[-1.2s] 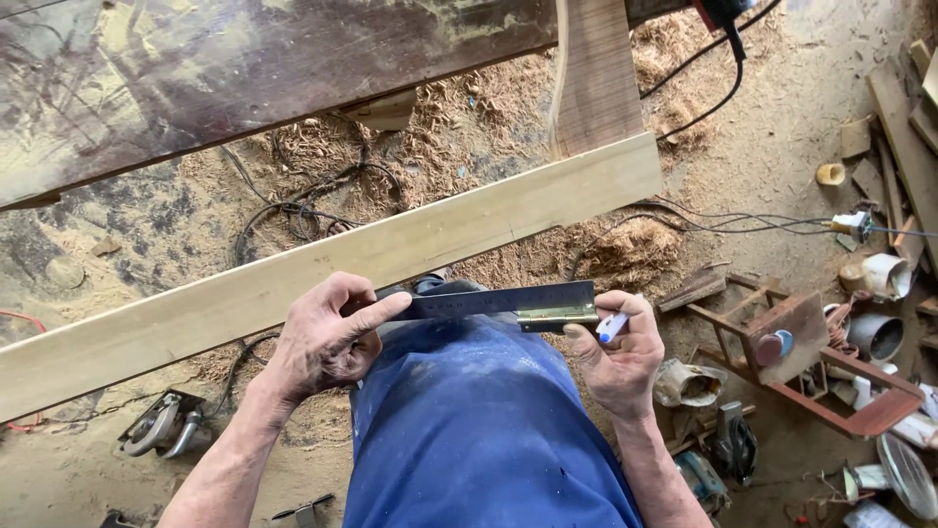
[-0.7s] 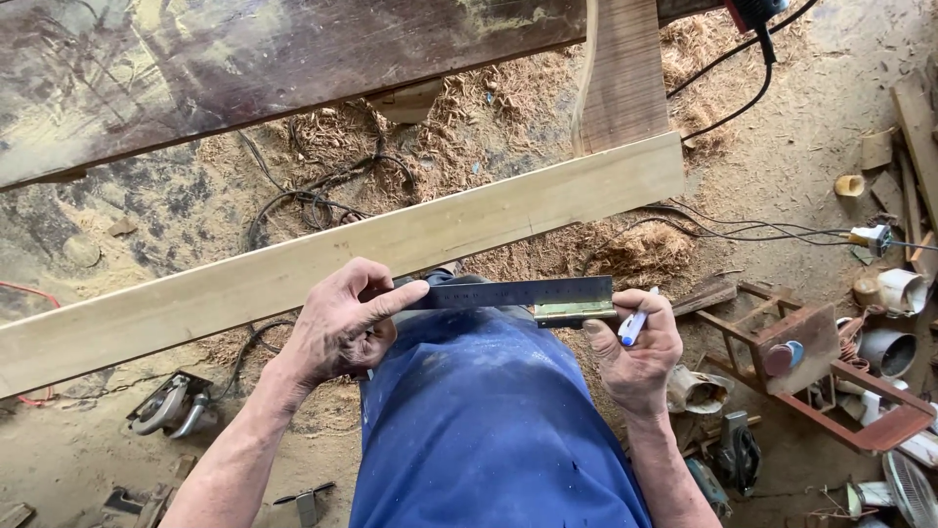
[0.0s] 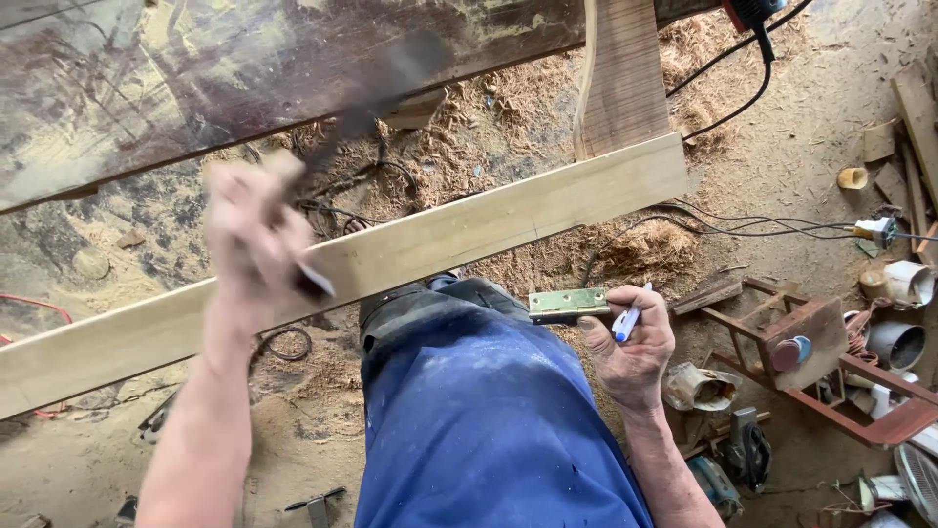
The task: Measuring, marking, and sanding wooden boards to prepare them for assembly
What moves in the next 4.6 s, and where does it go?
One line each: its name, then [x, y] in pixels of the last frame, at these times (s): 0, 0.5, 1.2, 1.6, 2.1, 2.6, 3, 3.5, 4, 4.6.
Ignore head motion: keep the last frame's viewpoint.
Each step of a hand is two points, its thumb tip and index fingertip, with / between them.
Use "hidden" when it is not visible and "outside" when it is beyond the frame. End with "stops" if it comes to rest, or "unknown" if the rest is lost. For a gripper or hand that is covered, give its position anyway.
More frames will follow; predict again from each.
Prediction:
steel try square: [325, 150] [152, 8] outside stops
brass hinge: [569, 304] [540, 302] [502, 251] [516, 248] [509, 241] [514, 243] [520, 242] [516, 245] stops
blue and white pen: [629, 317] [597, 315] [541, 268] [540, 240] [504, 240] [469, 254] stops
left hand: [276, 205]/[301, 175] [137, 56]/[161, 12] [532, 306]/[537, 269] [526, 239]/[526, 227] [524, 239]/[518, 232] [501, 259]/[508, 235] [505, 260]/[513, 238] [507, 257]/[515, 238] [497, 256]/[515, 238] [498, 255]/[514, 237]
right hand: [586, 314]/[616, 296] [560, 315]/[582, 302] [509, 266]/[535, 259] [521, 254]/[549, 238] [516, 249]/[538, 245] [510, 245]/[509, 256] [515, 244]/[513, 254] [511, 252]/[515, 265] [505, 241]/[498, 270] [505, 241]/[501, 269]

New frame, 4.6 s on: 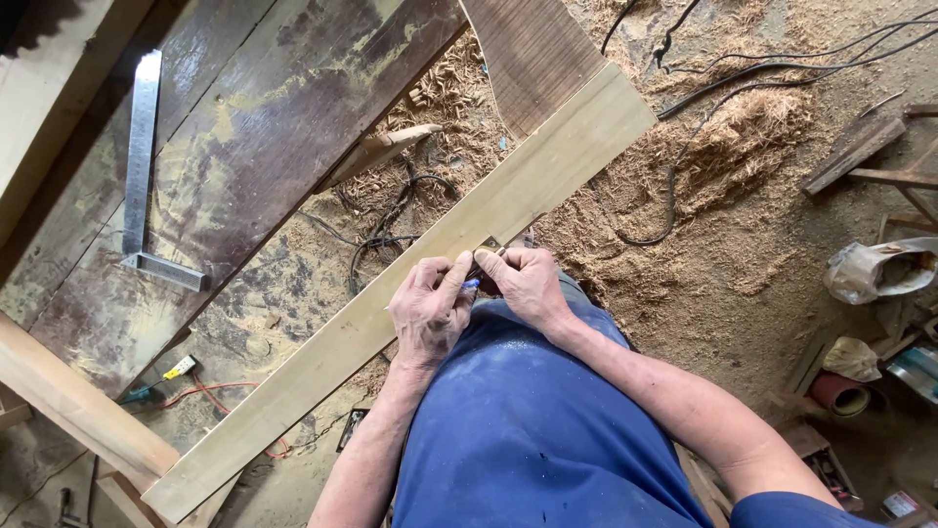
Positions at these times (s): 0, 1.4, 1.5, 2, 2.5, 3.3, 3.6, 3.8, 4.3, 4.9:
blue and white pen: [437, 295] [436, 295] [435, 294] [436, 294] [389, 301] [448, 267] [415, 303] [419, 315] [404, 291] [400, 288]
left hand: [465, 278]/[469, 257] [468, 279]/[467, 258] [468, 279]/[467, 258] [466, 282]/[466, 259] [412, 299]/[411, 272] [462, 265]/[463, 253] [431, 298]/[435, 290] [429, 312]/[433, 304] [414, 281]/[417, 279] [411, 279]/[413, 281]

